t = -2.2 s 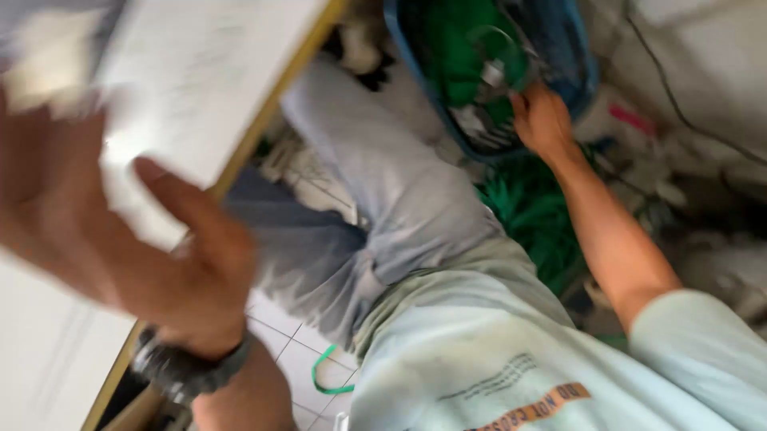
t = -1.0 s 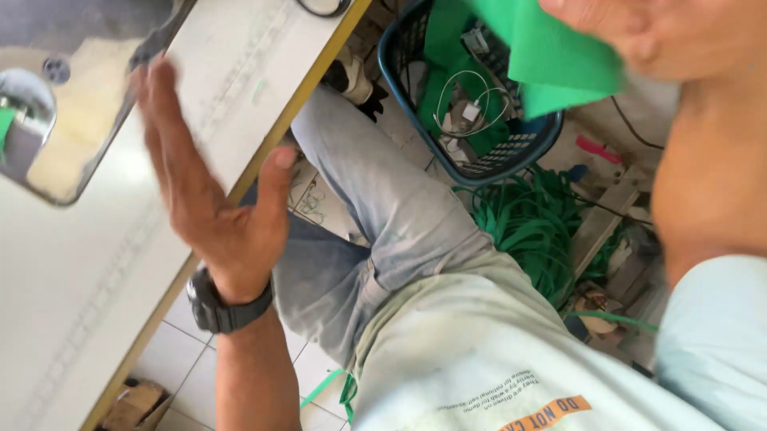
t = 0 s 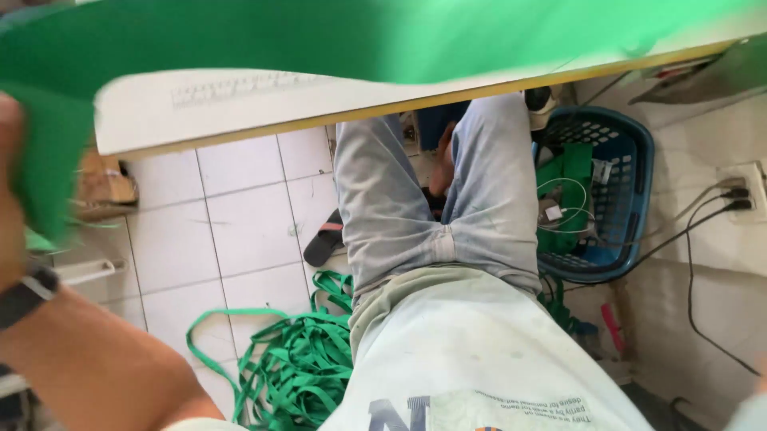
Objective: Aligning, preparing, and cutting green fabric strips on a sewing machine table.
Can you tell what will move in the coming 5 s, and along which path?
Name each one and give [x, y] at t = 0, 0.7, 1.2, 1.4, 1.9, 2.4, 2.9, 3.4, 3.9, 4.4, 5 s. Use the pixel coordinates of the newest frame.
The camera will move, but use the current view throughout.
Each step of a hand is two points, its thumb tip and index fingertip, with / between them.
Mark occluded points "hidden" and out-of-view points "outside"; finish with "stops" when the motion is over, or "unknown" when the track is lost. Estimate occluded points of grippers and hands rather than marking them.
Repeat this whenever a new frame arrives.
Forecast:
wide green fabric strip: [360, 38] [429, 172] [433, 145] [440, 142] [443, 138] [433, 141] [424, 137] [433, 137] [439, 132] [424, 118] [415, 110]
left hand: [9, 111]/[21, 79] [358, 138]/[336, 128] [384, 79]/[379, 75] [390, 48]/[391, 54] [384, 35]/[411, 39] [398, 36]/[405, 35] [410, 2]/outside outside outside [424, 1]/outside [421, 3]/outside
right hand: [540, 73]/[544, 16] [478, 167]/[483, 166] [445, 117]/[446, 106] [453, 115]/[454, 94] [456, 100]/[457, 87] [437, 106]/[444, 70] [427, 103]/[432, 98] [424, 72]/[437, 75] [419, 41]/[430, 39] [420, 50]/[426, 26] [419, 58]/[428, 28]

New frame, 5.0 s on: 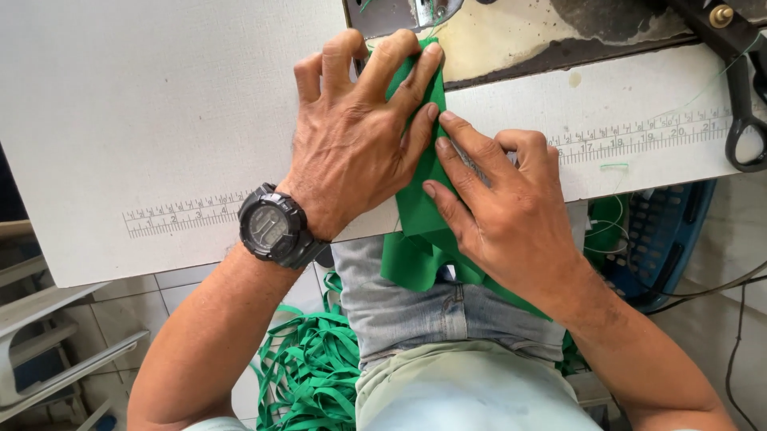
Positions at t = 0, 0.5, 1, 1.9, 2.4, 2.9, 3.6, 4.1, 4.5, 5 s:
wide green fabric strip: [422, 218] [423, 216] [423, 212] [429, 214] [441, 218] [435, 256] [433, 240] [432, 226] [427, 212] [429, 250]
left hand: [430, 103]/[432, 50] [429, 67]/[422, 18] [425, 49]/outside [423, 30]/[399, 24] [426, 151]/[422, 144] [419, 157]/[449, 125] [436, 177]/[446, 136] [432, 164]/[444, 126] [422, 112]/[437, 72] [423, 187]/[447, 158]
right hand: [426, 182]/[439, 140] [416, 156]/[429, 107] [413, 141]/[429, 88] [400, 126]/[424, 53] [445, 259]/[459, 253] [460, 315]/[469, 296] [456, 323]/[463, 295] [461, 328]/[467, 289] [448, 307]/[471, 255] [452, 352]/[464, 309]

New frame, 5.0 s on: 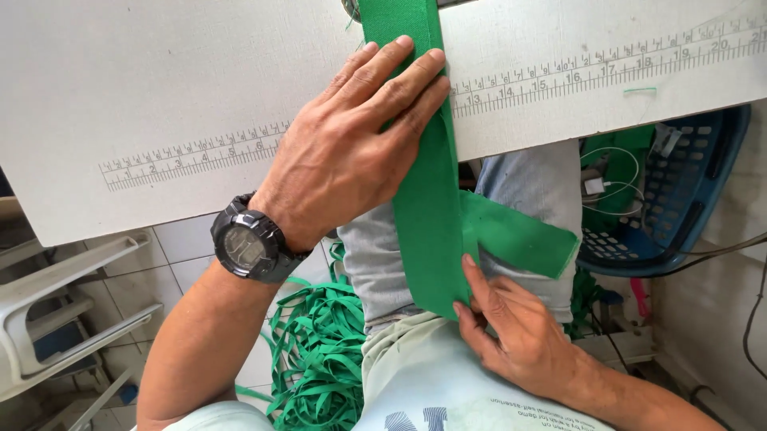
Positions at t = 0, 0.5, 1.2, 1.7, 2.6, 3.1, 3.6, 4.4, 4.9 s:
wide green fabric strip: [429, 198] [429, 195] [424, 142] [427, 157] [430, 195] [432, 185] [429, 160] [420, 196] [424, 198]
left hand: [420, 123]/[447, 85] [418, 127]/[451, 87] [417, 68]/[444, 23] [399, 66]/[454, 7] [418, 114]/[453, 63] [422, 121]/[452, 66] [411, 92]/[442, 28] [415, 88]/[461, 38] [406, 108]/[443, 62]
right hand: [456, 308]/[468, 260] [456, 306]/[467, 260] [458, 278]/[463, 223] [441, 269]/[473, 275] [461, 314]/[472, 265] [463, 316]/[475, 266] [467, 295]/[477, 242] [449, 342]/[459, 271] [458, 334]/[468, 273]

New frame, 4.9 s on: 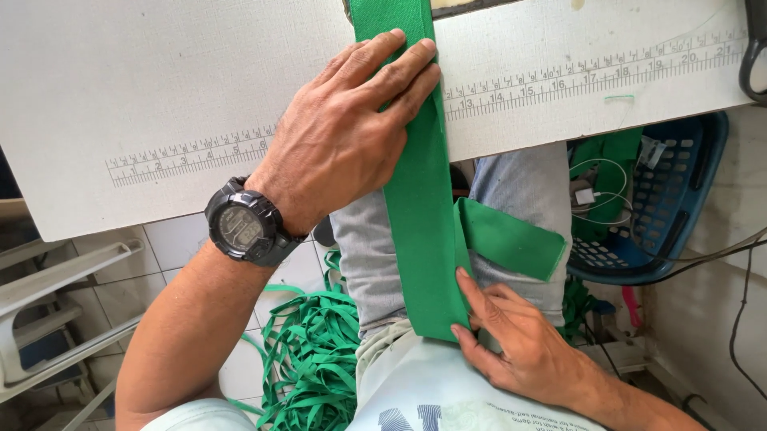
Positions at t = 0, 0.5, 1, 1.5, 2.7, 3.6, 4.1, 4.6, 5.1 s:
wide green fabric strip: [421, 198] [421, 175] [418, 134] [420, 193] [421, 166] [424, 218] [425, 208] [431, 170] [421, 132]
left hand: [405, 111]/[439, 69] [409, 115]/[440, 66] [385, 13]/outside [391, 87]/[447, 49] [405, 62]/[440, 16] [415, 125]/[449, 84] [396, 134]/[444, 95] [410, 89]/[445, 46] [395, 4]/outside
right hand: [453, 332]/[462, 271] [456, 326]/[458, 264] [455, 260]/[460, 197] [456, 344]/[462, 278] [469, 311]/[467, 250] [461, 350]/[463, 344] [464, 351]/[469, 341] [461, 313]/[461, 301] [459, 263]/[471, 265]

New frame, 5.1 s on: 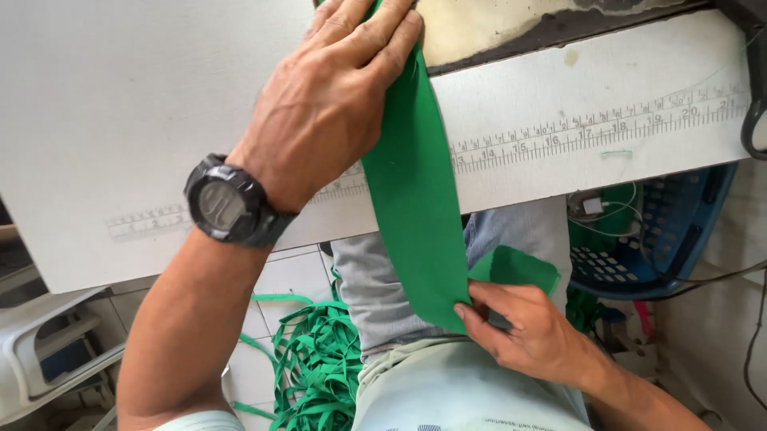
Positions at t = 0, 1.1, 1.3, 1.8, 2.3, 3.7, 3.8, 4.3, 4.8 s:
wide green fabric strip: [416, 186] [422, 246] [422, 238] [412, 182] [417, 232] [413, 187] [415, 195] [426, 238] [426, 230]
left hand: [385, 63]/[419, 18] [394, 154]/[432, 130] [405, 164]/[428, 135] [374, 90]/[423, 57] [404, 152]/[436, 117] [375, 69]/[418, 24] [392, 96]/[434, 58] [406, 176]/[441, 143] [407, 173]/[434, 145]
right hand: [459, 310]/[471, 311] [463, 379]/[467, 358] [467, 382]/[463, 356] [459, 327]/[456, 311] [456, 397]/[457, 369] [454, 322]/[454, 295] [454, 340]/[455, 305] [464, 384]/[471, 339] [464, 379]/[468, 336]

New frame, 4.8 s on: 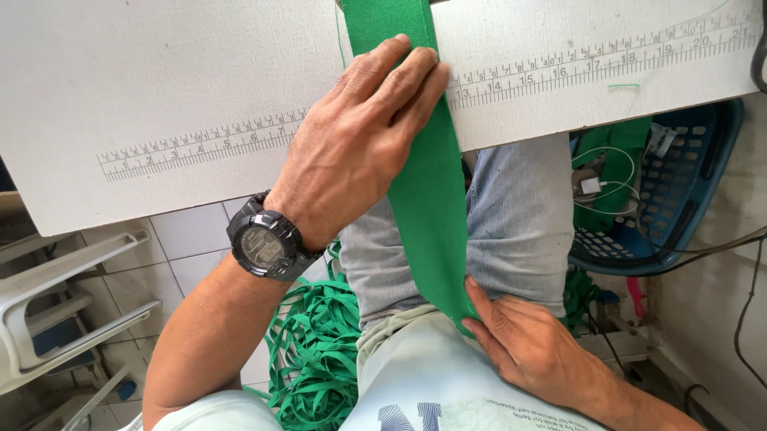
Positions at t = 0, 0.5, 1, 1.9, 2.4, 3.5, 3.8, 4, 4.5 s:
wide green fabric strip: [431, 168] [429, 163] [430, 159] [418, 107] [430, 150] [430, 97] [421, 88] [433, 109] [433, 117]
left hand: [415, 99]/[443, 66] [413, 102]/[434, 67] [403, 106]/[438, 67] [393, 13]/outside [418, 84]/[450, 39] [412, 49]/outside [386, 13]/outside [416, 65]/[453, 23] [416, 91]/[446, 45]
right hand: [465, 329]/[470, 281] [470, 331]/[474, 283] [472, 333]/[477, 283] [466, 268]/[468, 216] [461, 305]/[469, 259] [459, 256]/[460, 209] [451, 229]/[451, 179] [455, 229]/[457, 186] [456, 224]/[461, 182]

